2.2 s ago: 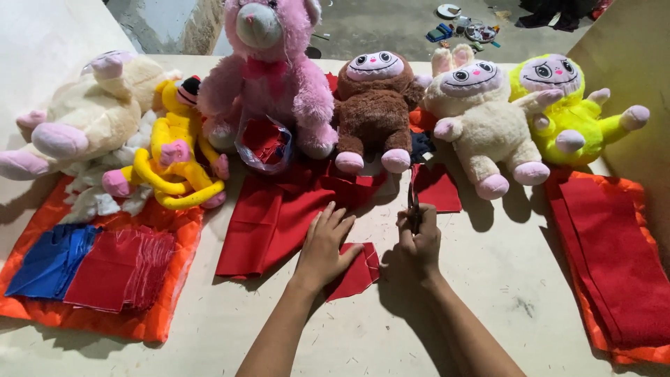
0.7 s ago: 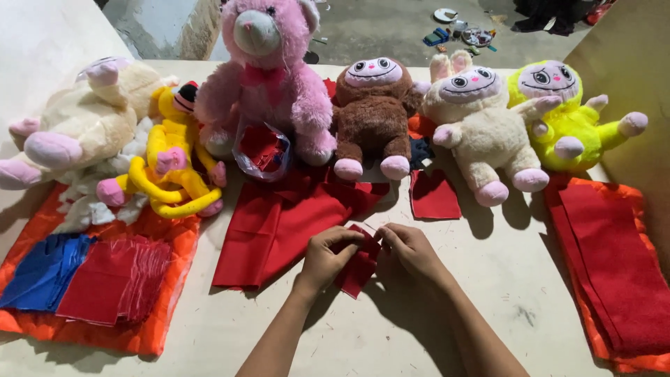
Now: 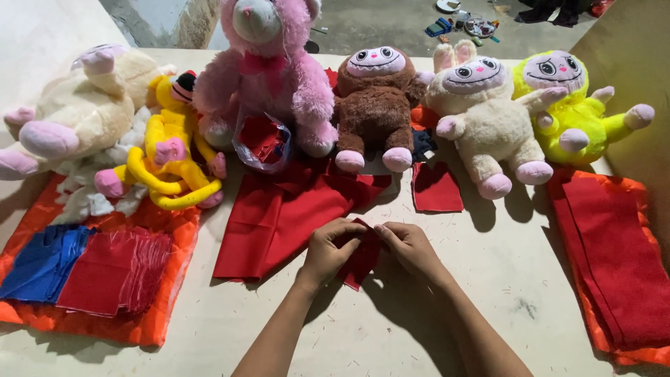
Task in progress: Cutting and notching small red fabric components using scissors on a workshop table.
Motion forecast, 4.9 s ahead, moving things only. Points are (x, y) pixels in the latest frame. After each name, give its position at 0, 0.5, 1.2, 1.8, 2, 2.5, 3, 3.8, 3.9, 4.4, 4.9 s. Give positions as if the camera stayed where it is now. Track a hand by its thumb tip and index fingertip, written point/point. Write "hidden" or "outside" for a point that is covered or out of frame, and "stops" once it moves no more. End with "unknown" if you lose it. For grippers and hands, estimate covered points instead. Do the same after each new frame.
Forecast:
small red fabric piece: (361, 258) (360, 258) (359, 258) (360, 259) (360, 259) (361, 260) (361, 247) (367, 230) (361, 222) (358, 215) (368, 264)
black thread snips (scissors): (375, 231) (374, 232) (375, 231) (373, 232) (373, 231) (374, 233) (388, 223) (404, 218) (401, 218) (398, 217) (387, 225)
left hand: (361, 240)/(368, 230) (363, 242)/(371, 232) (360, 242)/(369, 230) (363, 245)/(371, 233) (364, 245)/(372, 234) (362, 247)/(371, 235) (358, 235)/(360, 213) (353, 233)/(357, 210) (348, 230)/(351, 203) (348, 230)/(344, 197) (350, 227)/(369, 228)
right hand: (381, 227)/(373, 241) (380, 228)/(374, 243) (379, 228)/(377, 246) (377, 228)/(373, 245) (378, 227)/(374, 245) (378, 228)/(375, 246) (371, 231)/(371, 231) (404, 207)/(388, 214) (398, 210)/(385, 218) (383, 226)/(384, 222) (379, 241)/(372, 232)

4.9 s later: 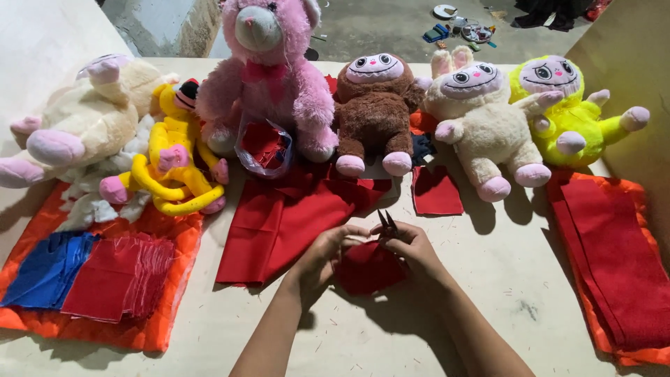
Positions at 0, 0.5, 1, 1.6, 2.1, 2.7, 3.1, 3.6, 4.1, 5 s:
left hand: (352, 229)/(371, 231) (361, 242)/(366, 221) (361, 247)/(370, 236) stops
right hand: (380, 243)/(373, 234) (371, 240)/(369, 236) (384, 231)/(372, 232) stops

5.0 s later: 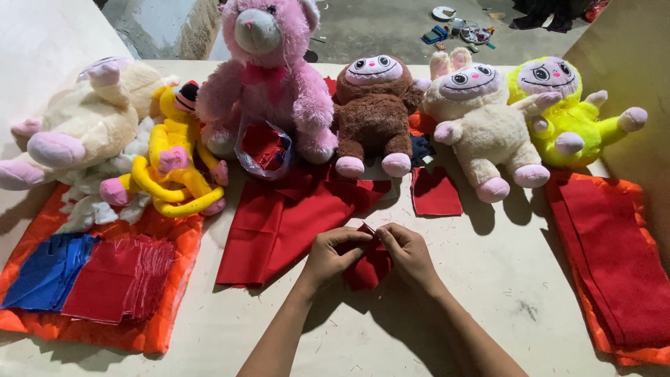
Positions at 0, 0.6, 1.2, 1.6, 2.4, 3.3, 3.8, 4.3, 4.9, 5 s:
small red fabric piece: (368, 261) (368, 260) (363, 251) (362, 247) (359, 245) (364, 245) (366, 247) (367, 248) stops
black thread snips (scissors): (375, 232) (378, 230) (393, 216) (381, 215) (380, 216) (389, 216) (392, 227) (394, 226) (375, 223) (378, 223)
left hand: (363, 251)/(371, 237) (362, 251)/(371, 236) (356, 238)/(364, 227) (356, 238)/(364, 225) (356, 240)/(363, 224) (356, 239)/(365, 224) (361, 246)/(371, 231) (359, 247)/(370, 234) (353, 245)/(363, 232) (352, 245)/(364, 233)
right hand: (381, 228)/(371, 239) (383, 226)/(375, 236) (396, 211)/(386, 219) (387, 212)/(374, 220) (384, 209)/(372, 217) (392, 213)/(381, 220) (381, 233)/(377, 227) (386, 230)/(380, 219) (387, 218)/(370, 225) (385, 220)/(373, 227)

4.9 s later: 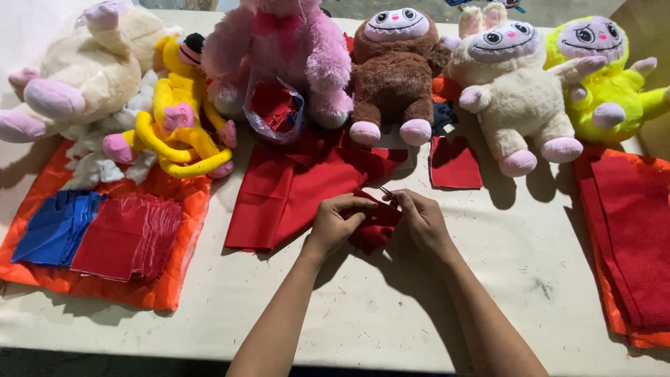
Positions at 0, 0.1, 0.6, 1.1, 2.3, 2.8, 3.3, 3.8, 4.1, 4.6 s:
black thread snips (scissors): (390, 196) (393, 196) (385, 203) (384, 204) (398, 197) (394, 203) (398, 202) stops
right hand: (404, 191)/(385, 197) (401, 192)/(387, 199) (391, 201)/(383, 204) (389, 200)/(381, 204) (402, 194)/(393, 201) (401, 203)/(393, 206) (408, 200)/(399, 210) stops

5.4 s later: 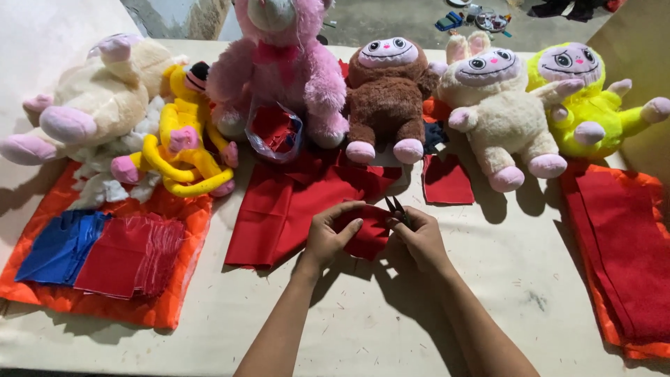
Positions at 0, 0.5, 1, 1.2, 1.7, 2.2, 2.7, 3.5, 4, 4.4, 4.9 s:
small red fabric piece: (366, 231) (374, 235) (366, 210) (374, 210) (357, 196) stops
black thread snips (scissors): (398, 212) (407, 206) (409, 211) (415, 206) (395, 209) (375, 225) stops
left hand: (362, 220)/(365, 199) (380, 230)/(378, 229) (355, 211)/(344, 176) (355, 208)/(340, 169) (350, 213)/(336, 181) (358, 216)/(334, 181) (364, 217)/(336, 183) (364, 216)/(334, 181) (358, 214)/(333, 182) (363, 217)/(335, 182) (363, 216)/(334, 182)
right hand: (391, 222)/(390, 221) (397, 211)/(396, 214) (394, 220)/(394, 214) (401, 213)/(403, 215) (404, 209)/(384, 214) (377, 225)/(368, 229) stops

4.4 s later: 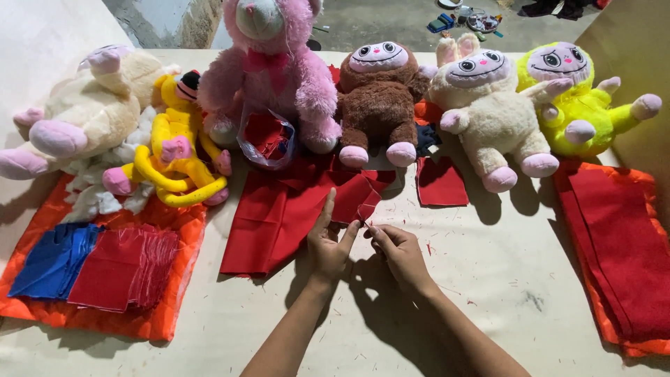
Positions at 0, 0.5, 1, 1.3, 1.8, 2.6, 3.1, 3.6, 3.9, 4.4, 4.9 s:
small red fabric piece: (353, 199) (351, 199) (351, 199) (348, 198) (358, 203) (357, 202) (357, 203) (355, 203) (346, 198) (365, 213) (358, 212)
black thread snips (scissors): (368, 226) (368, 226) (368, 227) (366, 225) (373, 227) (372, 226) (373, 226) (373, 225) (371, 224) (392, 217) (391, 215)
left hand: (357, 222)/(328, 188) (356, 221)/(326, 187) (358, 221)/(325, 187) (355, 220)/(321, 187) (365, 225)/(334, 189) (365, 225)/(332, 190) (367, 227)/(332, 191) (366, 227)/(332, 192) (356, 221)/(323, 187) (362, 234)/(354, 197) (363, 226)/(360, 208)
right hand: (372, 226)/(361, 235) (373, 227)/(363, 235) (373, 228)/(363, 237) (373, 228)/(362, 235) (375, 225)/(365, 235) (376, 226)/(364, 233) (377, 225)/(366, 232) (377, 225)/(366, 236) (377, 225)/(367, 233) (392, 226)/(377, 213) (392, 224)/(378, 209)

